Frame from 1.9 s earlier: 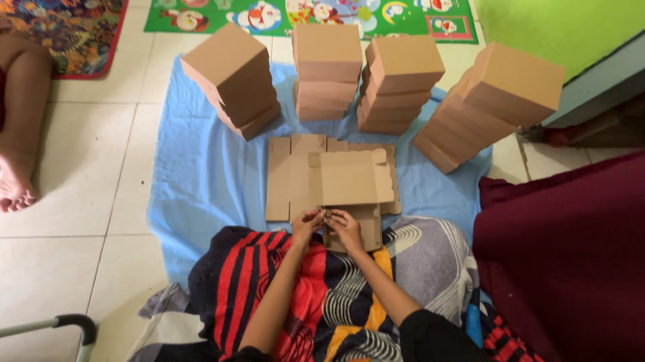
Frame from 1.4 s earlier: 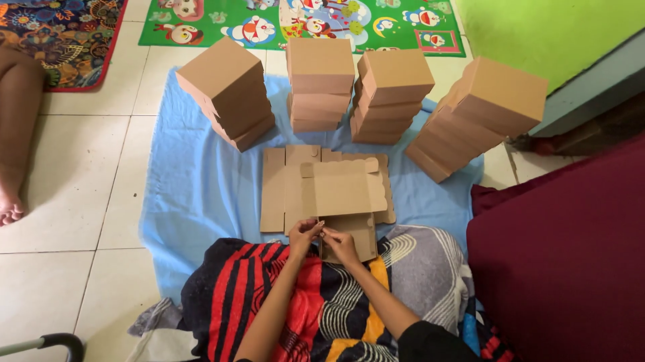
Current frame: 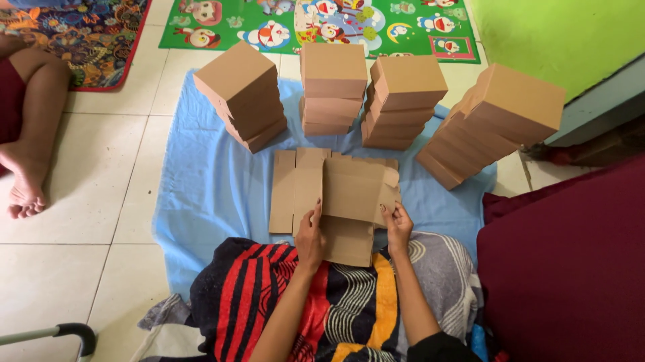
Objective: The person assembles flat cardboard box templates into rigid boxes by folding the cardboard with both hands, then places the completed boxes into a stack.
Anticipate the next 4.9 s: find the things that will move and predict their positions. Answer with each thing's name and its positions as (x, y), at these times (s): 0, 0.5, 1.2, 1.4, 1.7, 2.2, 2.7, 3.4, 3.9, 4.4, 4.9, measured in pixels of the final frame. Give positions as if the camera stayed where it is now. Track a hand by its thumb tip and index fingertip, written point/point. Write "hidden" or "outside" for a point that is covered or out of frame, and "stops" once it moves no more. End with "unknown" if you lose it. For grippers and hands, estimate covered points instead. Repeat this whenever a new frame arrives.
brown cardboard box: (353, 212) (345, 225) (319, 212) (316, 210) (315, 210) (316, 209) (314, 210) (313, 214) (316, 214) (320, 214) (322, 212)
left hand: (313, 227)/(319, 201) (309, 224)/(306, 198) (359, 236)/(351, 231) (350, 237)/(344, 235) (337, 232)/(328, 230) (332, 235)/(333, 227) (331, 231)/(335, 231) (335, 236)/(341, 228) (336, 234)/(341, 228) (344, 237)/(347, 231) (342, 234)/(348, 233)
right hand: (383, 208)/(389, 199) (382, 210)/(382, 211) (353, 226)/(348, 220) (348, 233)/(345, 223) (354, 233)/(345, 222) (354, 229)/(354, 222) (349, 228)/(349, 229) (348, 229)/(346, 228) (350, 231)/(347, 228) (352, 233)/(355, 233) (347, 229)/(361, 218)

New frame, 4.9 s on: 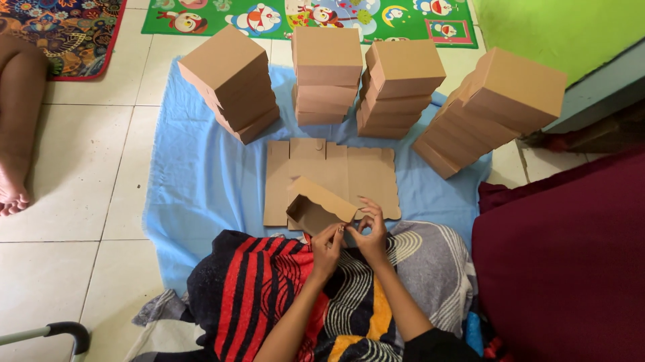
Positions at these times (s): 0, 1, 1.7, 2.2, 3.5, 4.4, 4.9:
brown cardboard box: (321, 206) (355, 220) (361, 217) stops
left hand: (342, 228)/(347, 227) (323, 219)/(326, 209) (325, 224)/(332, 214) (322, 222)/(327, 215) (326, 221)/(333, 218) stops
right hand: (346, 223)/(361, 212) (382, 209)/(395, 195) (333, 236)/(351, 229) (338, 226)/(368, 222) (344, 225)/(345, 228) (342, 226)/(339, 226) (338, 228)/(337, 230)

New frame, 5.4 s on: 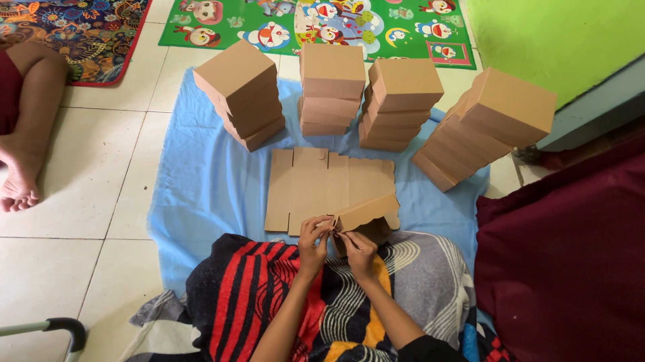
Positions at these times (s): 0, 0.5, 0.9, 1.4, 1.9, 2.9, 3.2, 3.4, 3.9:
brown cardboard box: (366, 219) (367, 217) (368, 217) (366, 218) (363, 219) (355, 222) (349, 220) (344, 219) (341, 219)
left hand: (332, 228)/(335, 229) (335, 229)/(338, 227) (331, 226)/(336, 221) (330, 225)/(333, 220) (336, 229)/(330, 214) (337, 236)/(335, 214) (321, 227)/(325, 212) (317, 222)/(317, 211) (310, 234)/(311, 210)
right hand: (338, 232)/(338, 235) (340, 232)/(340, 233) (340, 230)/(340, 228) (335, 233)/(335, 227) (334, 239)/(331, 232) (376, 220)/(371, 206) (356, 239)/(357, 209) (369, 229)/(359, 208) (370, 237)/(358, 210)

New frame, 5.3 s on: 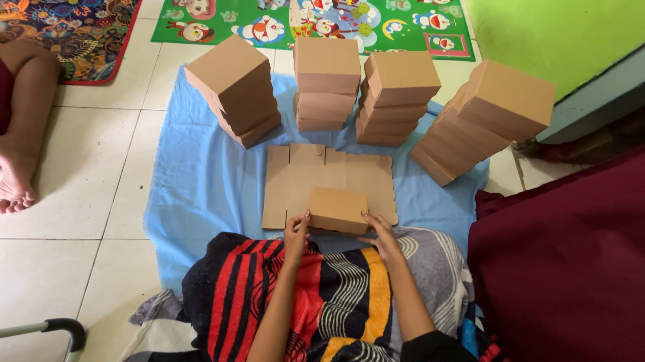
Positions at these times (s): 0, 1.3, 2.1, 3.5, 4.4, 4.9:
brown cardboard box: (338, 211) (335, 212) (334, 210) (351, 207) (416, 59) (414, 70)
left hand: (310, 216)/(305, 217) (310, 217)/(303, 223) (311, 223)/(303, 205) (311, 224)/(309, 213) (338, 257)/(309, 221) (339, 253)/(310, 216)
right hand: (361, 213)/(365, 213) (356, 220)/(361, 211) (353, 217)/(366, 203) (372, 213)/(376, 207) (461, 45)/(456, 56) (460, 52)/(453, 64)

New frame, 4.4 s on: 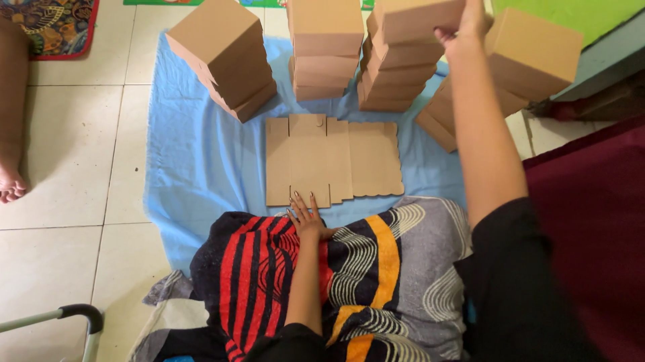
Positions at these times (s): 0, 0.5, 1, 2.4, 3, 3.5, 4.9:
brown cardboard box: (418, 15) (415, 29) hidden (420, 2) stops
left hand: (339, 232)/(308, 196) (340, 227)/(309, 191) (337, 227)/(308, 194) (285, 194)/(267, 185) (273, 195)/(259, 180) (270, 193)/(267, 179) (259, 197)/(252, 178)

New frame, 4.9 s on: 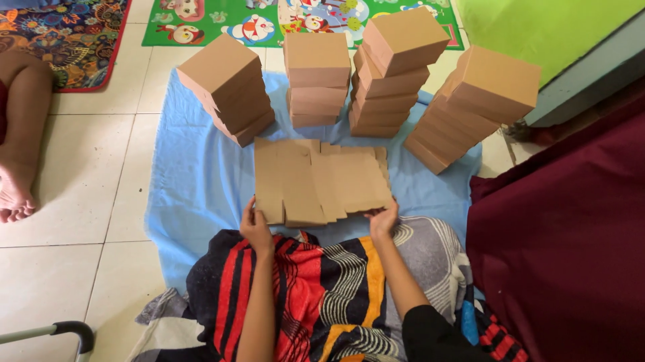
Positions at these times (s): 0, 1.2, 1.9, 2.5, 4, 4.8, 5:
brown cardboard box template: (321, 182) (319, 190) (317, 204) (336, 192) (329, 178) (319, 183) (318, 183)
left hand: (259, 215)/(253, 196) (272, 211)/(272, 209) (273, 207)/(278, 207) (295, 207)/(297, 202) (283, 217)/(271, 199) (326, 224)/(324, 241) (338, 225)/(337, 233)
right hand: (393, 194)/(384, 194) (376, 198)/(378, 194) (354, 217)/(357, 207) (348, 217)/(350, 205) (391, 200)/(393, 204) (373, 145)/(363, 144) (349, 137)/(341, 139)

